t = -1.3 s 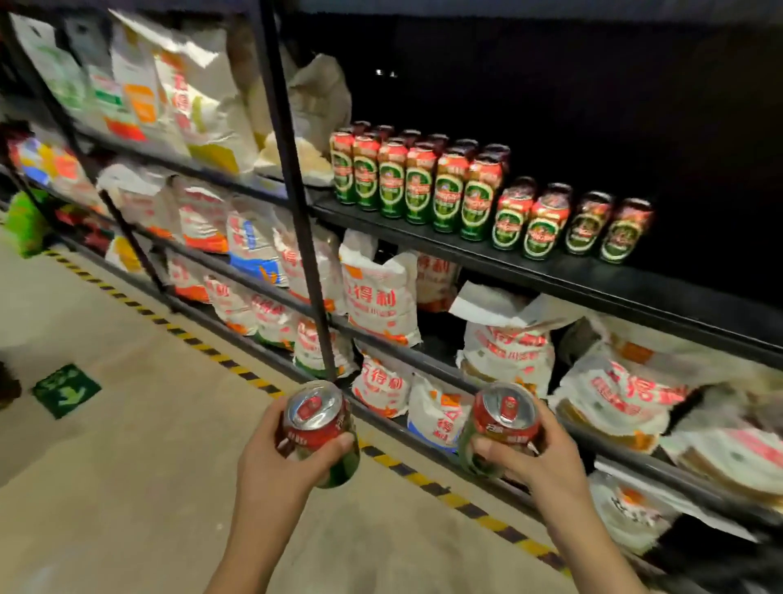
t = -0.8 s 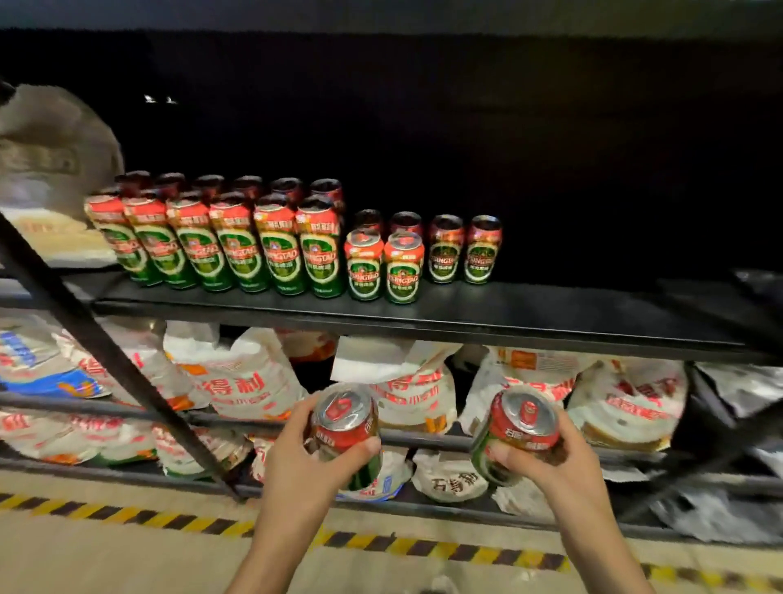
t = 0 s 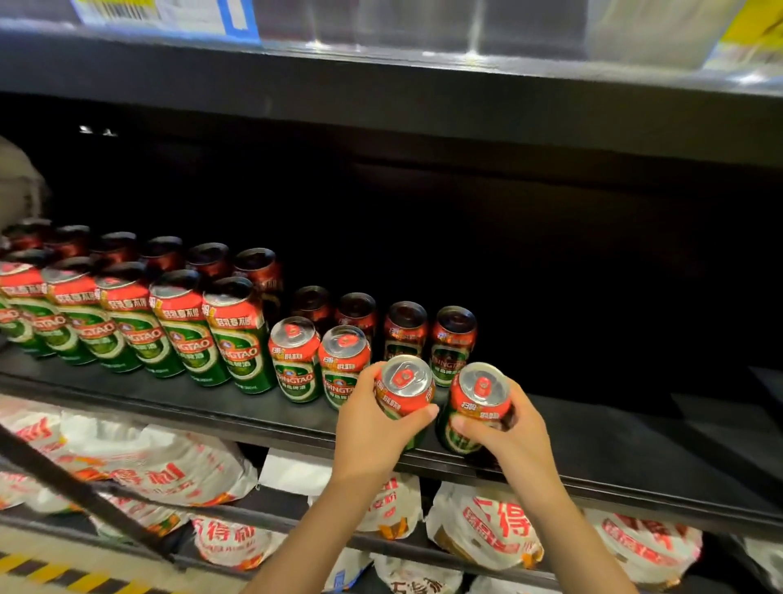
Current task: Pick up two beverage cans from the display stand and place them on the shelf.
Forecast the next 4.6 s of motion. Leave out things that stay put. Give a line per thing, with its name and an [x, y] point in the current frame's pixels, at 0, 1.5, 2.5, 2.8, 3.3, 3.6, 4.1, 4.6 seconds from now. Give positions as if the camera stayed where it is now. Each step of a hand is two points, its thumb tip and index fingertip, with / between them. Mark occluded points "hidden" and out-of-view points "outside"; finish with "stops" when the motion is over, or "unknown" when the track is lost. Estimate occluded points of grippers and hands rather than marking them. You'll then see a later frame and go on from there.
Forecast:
short red and green Tsingtao beer can: [404, 397] [408, 389] [405, 385] [402, 383] [400, 376] stops
short red and green Tsingtao beer can: [475, 407] [470, 399] [457, 395] [454, 391] [450, 383] stops
left hand: [437, 408]/[401, 361] [422, 422]/[391, 371] [416, 418]/[379, 374] [413, 417]/[379, 379] [410, 406]/[376, 376] [409, 405]/[375, 374] [410, 402]/[377, 378] [404, 451]/[399, 415]
right hand: [449, 426]/[472, 374] [448, 431]/[474, 390] [443, 427]/[465, 387] [439, 426]/[468, 387] [436, 417]/[455, 382] [435, 414]/[458, 376] [434, 415]/[459, 377] [484, 469]/[506, 429]

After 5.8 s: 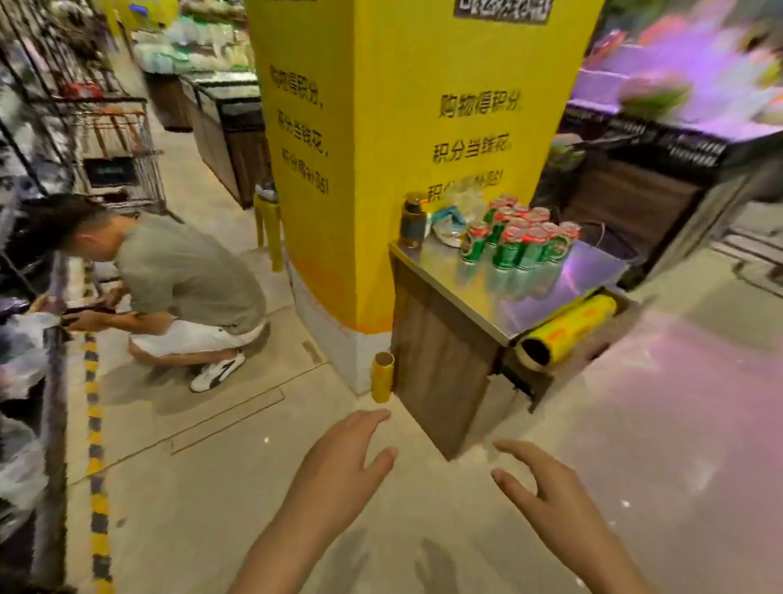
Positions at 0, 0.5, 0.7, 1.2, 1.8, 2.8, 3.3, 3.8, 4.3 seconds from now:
short red and green Tsingtao beer can: [532, 247] [532, 247] [532, 247] [532, 247] [532, 247] [540, 250] [553, 241] [542, 299] [503, 496]
short red and green Tsingtao beer can: [562, 241] [562, 241] [562, 241] [562, 241] [562, 241] [566, 242] [579, 236] [551, 250] [479, 364]
left hand: [399, 433]/[396, 391] [523, 349]/[512, 323] [520, 302]/[507, 285] [568, 255]/[557, 241] [559, 241]/[533, 232] [558, 242]/[535, 234] [569, 230]/[539, 226] [562, 279]/[539, 281] [518, 456]/[505, 502]
right hand: [487, 468]/[485, 440] [586, 361]/[577, 343] [586, 310]/[578, 299] [617, 272]/[612, 265] [579, 243]/[574, 229] [571, 244]/[564, 231] [588, 236]/[576, 223] [589, 237]/[532, 239] [522, 356]/[453, 353]

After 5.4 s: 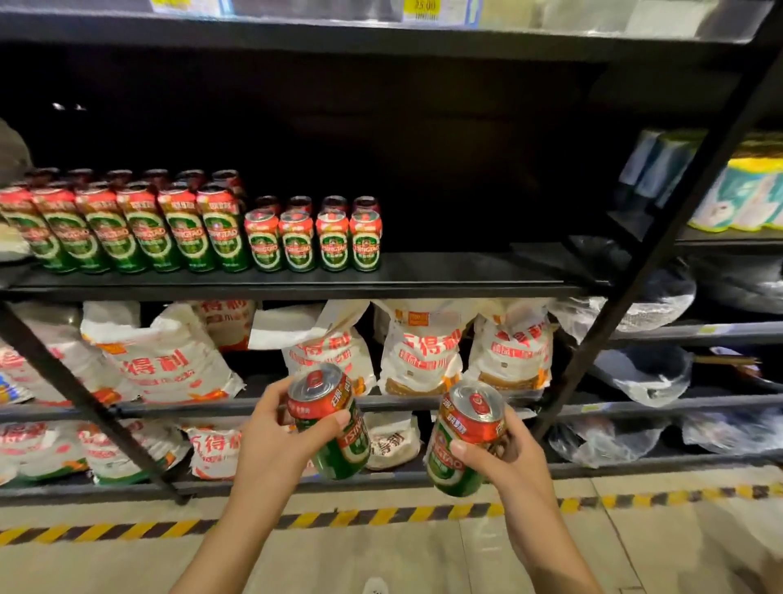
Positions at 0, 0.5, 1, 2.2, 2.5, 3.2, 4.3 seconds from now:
short red and green Tsingtao beer can: [328, 420] [405, 275] [418, 236] [412, 224] stops
short red and green Tsingtao beer can: [465, 437] [479, 289] [465, 234] [446, 221] stops
left hand: [345, 415]/[315, 373] [420, 280]/[396, 254] [433, 241]/[407, 219] [426, 226]/[404, 219] [429, 237]/[405, 230] [426, 245]/[401, 232] [423, 244]/[403, 237]
right hand: [445, 455]/[469, 394] [462, 303]/[480, 276] [455, 245]/[460, 221] [436, 237]/[446, 211] [429, 242]/[442, 223] [433, 247]/[444, 226] [433, 243]/[442, 230]

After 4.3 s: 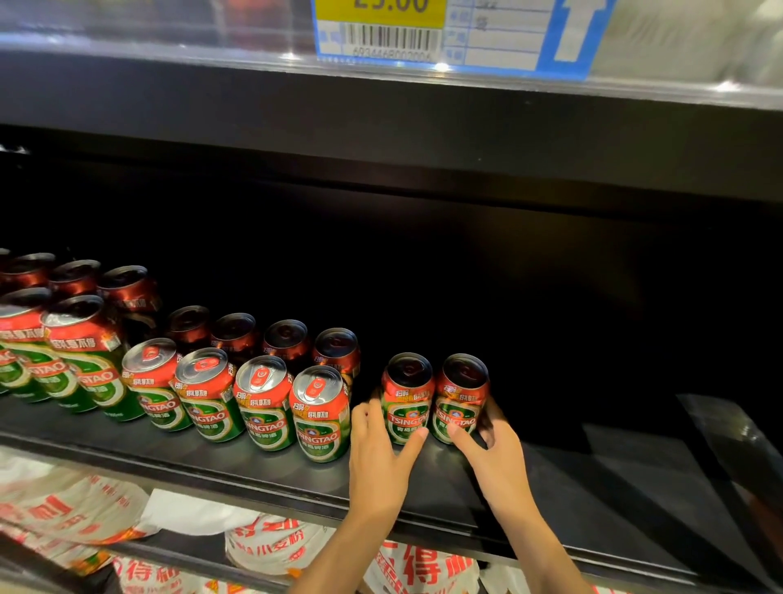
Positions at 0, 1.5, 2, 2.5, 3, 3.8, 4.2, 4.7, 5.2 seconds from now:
short red and green Tsingtao beer can: [407, 397] [387, 384] stops
short red and green Tsingtao beer can: [460, 397] [437, 389] stops
left hand: [424, 427]/[394, 404] [393, 416]/[360, 394] [393, 414]/[359, 395] [395, 451]/[360, 407] outside unknown
right hand: [443, 428]/[464, 398] [428, 426]/[446, 404] [429, 423]/[444, 406] [429, 434]/[453, 400] outside unknown

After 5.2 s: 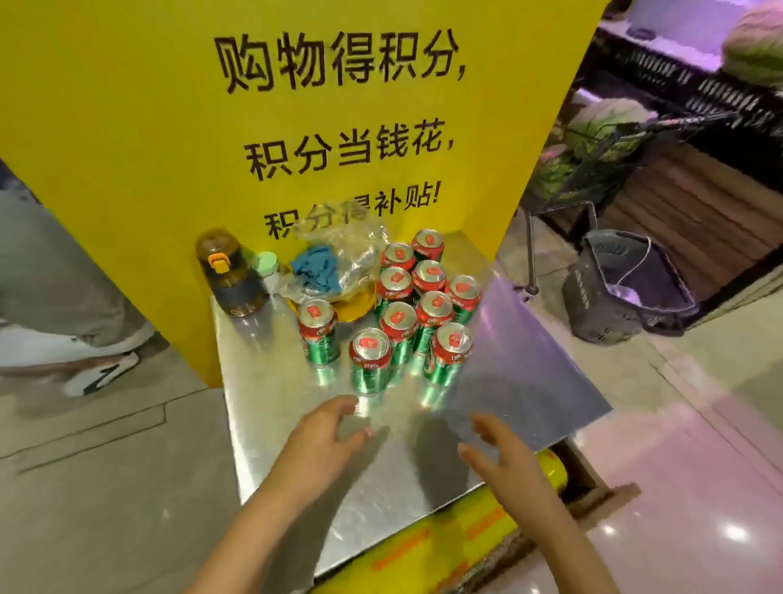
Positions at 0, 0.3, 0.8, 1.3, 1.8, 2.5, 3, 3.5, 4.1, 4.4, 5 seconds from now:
short red and green Tsingtao beer can: [369, 360] [369, 360] [370, 362] [359, 380] [161, 555] hidden hidden hidden hidden hidden hidden
short red and green Tsingtao beer can: [448, 353] [448, 353] [450, 352] [445, 368] [312, 453] hidden hidden hidden hidden hidden hidden
left hand: [369, 429]/[361, 397] [387, 390]/[360, 358] [395, 369]/[365, 337] [385, 386]/[347, 358] [187, 590]/[121, 533] unknown
right hand: [458, 442]/[466, 414] [451, 391]/[471, 352] [431, 367]/[448, 333] [431, 389]/[443, 350] [288, 515]/[297, 419] unknown

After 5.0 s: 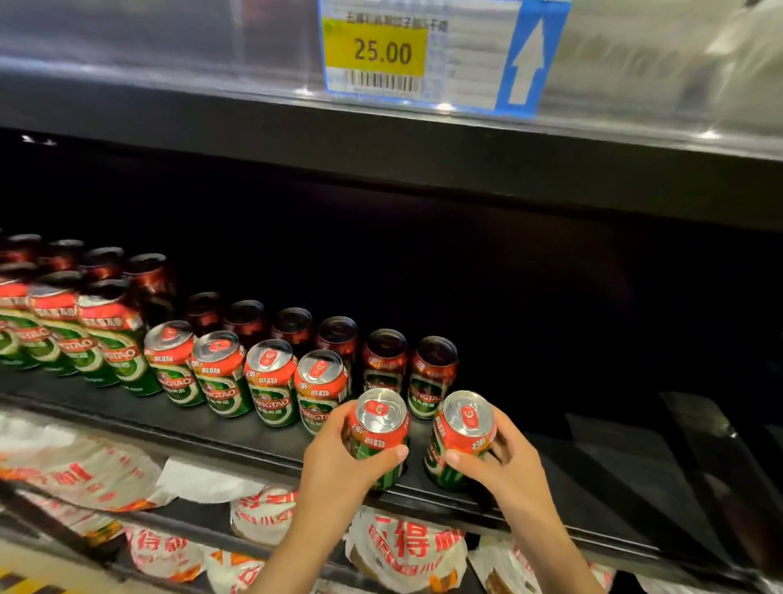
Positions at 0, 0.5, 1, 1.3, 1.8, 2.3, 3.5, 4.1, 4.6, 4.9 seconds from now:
short red and green Tsingtao beer can: [378, 437] [384, 419] [385, 421] [387, 424] [386, 426] [389, 427] [384, 425] [385, 423] [376, 412] [375, 408]
short red and green Tsingtao beer can: [460, 437] [457, 432] [458, 434] [457, 434] [454, 436] [453, 438] [449, 435] [441, 433] [431, 421] [430, 417]
left hand: [405, 451]/[373, 400] [413, 431]/[379, 385] [394, 457]/[367, 402] [408, 455]/[364, 407] [407, 450]/[369, 403] [403, 457]/[368, 407] [411, 452]/[363, 416] [396, 456]/[364, 417] [386, 448]/[356, 412] [383, 445]/[350, 408]
right hand: [440, 463]/[463, 404] [438, 455]/[469, 400] [429, 466]/[473, 419] [433, 464]/[466, 419] [430, 469]/[459, 423] [426, 468]/[459, 424] [429, 466]/[458, 419] [421, 465]/[445, 422] [413, 455]/[442, 414] [412, 452]/[444, 411]

